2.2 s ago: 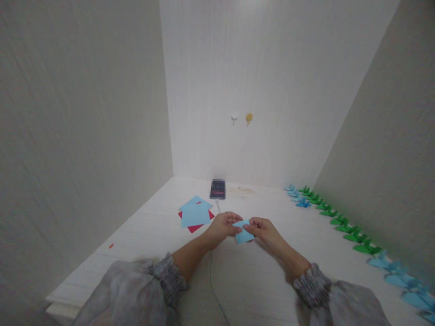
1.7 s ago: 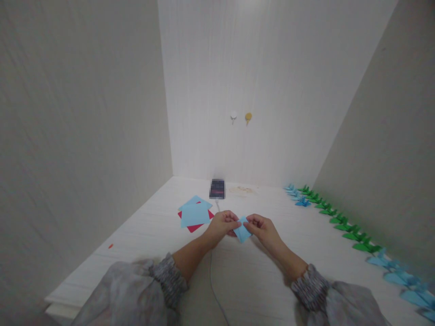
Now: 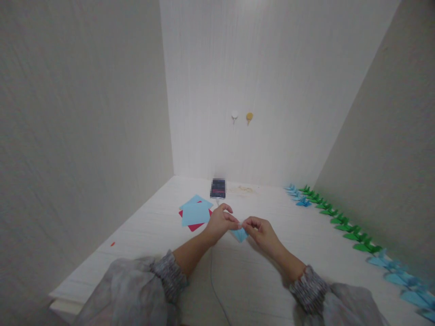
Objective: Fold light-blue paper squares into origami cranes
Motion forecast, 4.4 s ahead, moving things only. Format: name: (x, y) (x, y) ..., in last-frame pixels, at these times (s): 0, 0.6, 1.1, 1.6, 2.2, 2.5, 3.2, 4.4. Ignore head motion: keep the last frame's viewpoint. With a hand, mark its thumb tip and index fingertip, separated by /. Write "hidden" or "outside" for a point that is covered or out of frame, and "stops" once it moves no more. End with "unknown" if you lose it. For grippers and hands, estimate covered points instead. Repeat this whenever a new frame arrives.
left hand: (242, 228)/(232, 213) (241, 224)/(228, 213) (242, 226)/(230, 213) (241, 226)/(240, 218) (240, 221)/(241, 218) (243, 224)/(242, 221) (241, 223)/(242, 223) (240, 224)/(241, 226)
right hand: (244, 225)/(243, 231) (244, 225)/(243, 231) (243, 226)/(243, 232) (245, 222)/(244, 220) (247, 223)/(245, 219) (248, 229)/(249, 226) (247, 237)/(246, 235) (247, 238)/(243, 238)

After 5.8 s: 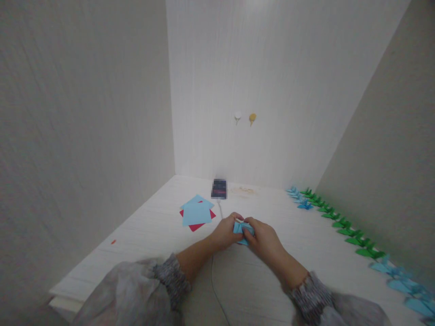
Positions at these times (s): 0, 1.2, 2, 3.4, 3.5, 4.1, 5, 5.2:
left hand: (243, 237)/(243, 221) (247, 227)/(246, 223) (246, 225)/(243, 219) (243, 225)/(243, 224) (243, 226)/(243, 224) (249, 231)/(245, 229) (242, 218)/(238, 223) (240, 214)/(238, 222)
right hand: (247, 230)/(244, 224) (253, 227)/(244, 226) (249, 223)/(245, 223) (250, 221)/(248, 226) (251, 221)/(250, 226) (249, 223)/(246, 226) stops

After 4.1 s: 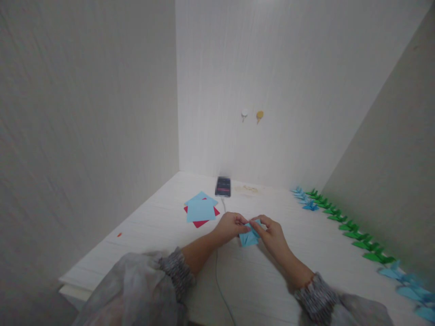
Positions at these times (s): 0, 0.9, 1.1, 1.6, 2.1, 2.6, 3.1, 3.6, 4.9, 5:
folded light-blue origami paper: (249, 235) (244, 225) (243, 224) (243, 224) (246, 224) (245, 222) (246, 222) (243, 226) (241, 220) (241, 220)
left hand: (252, 229)/(248, 227) (246, 216)/(242, 221) (244, 213)/(241, 220) (247, 215)/(247, 216) (250, 218)/(248, 218) (246, 212)/(245, 214) (249, 220)/(249, 216) (245, 222)/(244, 223) (244, 209)/(246, 217) (244, 208)/(246, 217)
right hand: (253, 221)/(250, 225) (252, 222)/(247, 220) (251, 224)/(246, 219) (250, 223)/(246, 218) (250, 220)/(247, 218) (250, 222)/(248, 214) (252, 221)/(249, 215) (250, 224)/(248, 217) (246, 224)/(241, 213) (246, 224)/(241, 212)

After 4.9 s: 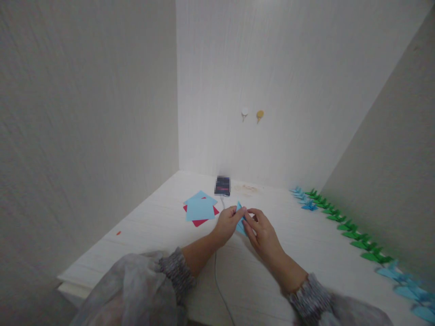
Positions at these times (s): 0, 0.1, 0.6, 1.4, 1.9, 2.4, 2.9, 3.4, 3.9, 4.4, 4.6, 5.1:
folded light-blue origami paper: (241, 220) (241, 220) (244, 224) (244, 226) (243, 227) (241, 227) (241, 229) (241, 230) (243, 232) (248, 232) (248, 225) (252, 219)
left hand: (244, 209)/(246, 216) (244, 208)/(246, 217) (246, 211)/(247, 208) (242, 210)/(244, 209) (244, 209)/(244, 214) (242, 208)/(246, 212) (245, 212)/(247, 213) (239, 206)/(243, 213) (242, 208)/(240, 215) (248, 215)/(243, 216) (246, 213)/(239, 216) (249, 220)/(247, 218)
right hand: (246, 224)/(241, 212) (246, 224)/(241, 212) (248, 219)/(246, 215) (248, 219)/(245, 219) (247, 220)/(246, 221) (246, 221)/(246, 220) (244, 221)/(242, 218) (242, 224)/(240, 222) (243, 224)/(242, 222) (247, 224)/(247, 217) (246, 224)/(248, 213) (252, 218)/(252, 216)

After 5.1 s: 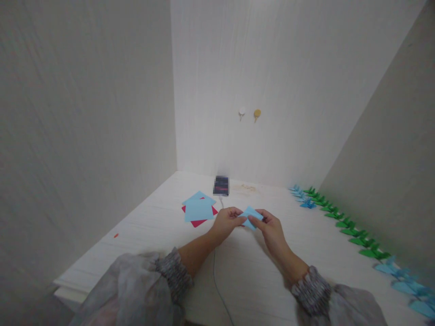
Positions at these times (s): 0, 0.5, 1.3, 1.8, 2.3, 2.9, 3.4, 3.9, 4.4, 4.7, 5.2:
left hand: (248, 218)/(245, 217) (246, 215)/(244, 217) (246, 217)/(242, 219) (245, 216)/(240, 219) (246, 215)/(246, 219) (248, 218)/(248, 221) (249, 222)/(252, 215) (240, 206)/(247, 211) (246, 223)/(244, 215) stops
right hand: (251, 217)/(250, 214) (249, 219)/(248, 217) (252, 214)/(250, 219) (260, 209)/(251, 215) (250, 215)/(250, 220) (252, 216)/(252, 221) (259, 214)/(257, 217) (258, 215)/(257, 219) (251, 230)/(248, 223) (251, 233)/(248, 228) (250, 230)/(249, 230)

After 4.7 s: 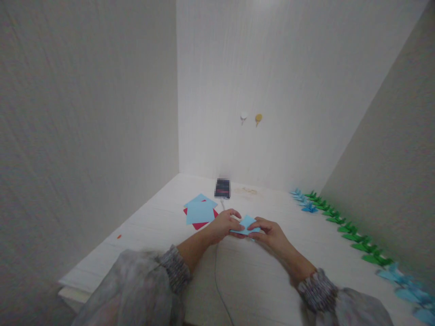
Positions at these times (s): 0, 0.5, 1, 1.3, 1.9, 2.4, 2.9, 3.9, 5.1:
left hand: (245, 229)/(241, 218) (246, 229)/(240, 220) (247, 230)/(244, 223) (247, 226)/(240, 217) (248, 230)/(238, 217) (246, 231)/(241, 218) (246, 225)/(247, 219) (244, 221)/(241, 216) (243, 216)/(249, 216)
right hand: (250, 235)/(248, 231) (250, 232)/(249, 233) (250, 230)/(249, 232) (250, 229)/(249, 229) (253, 222)/(252, 218) (251, 227)/(249, 225) (255, 230)/(249, 230) (248, 227)/(250, 228) (254, 221)/(251, 217)

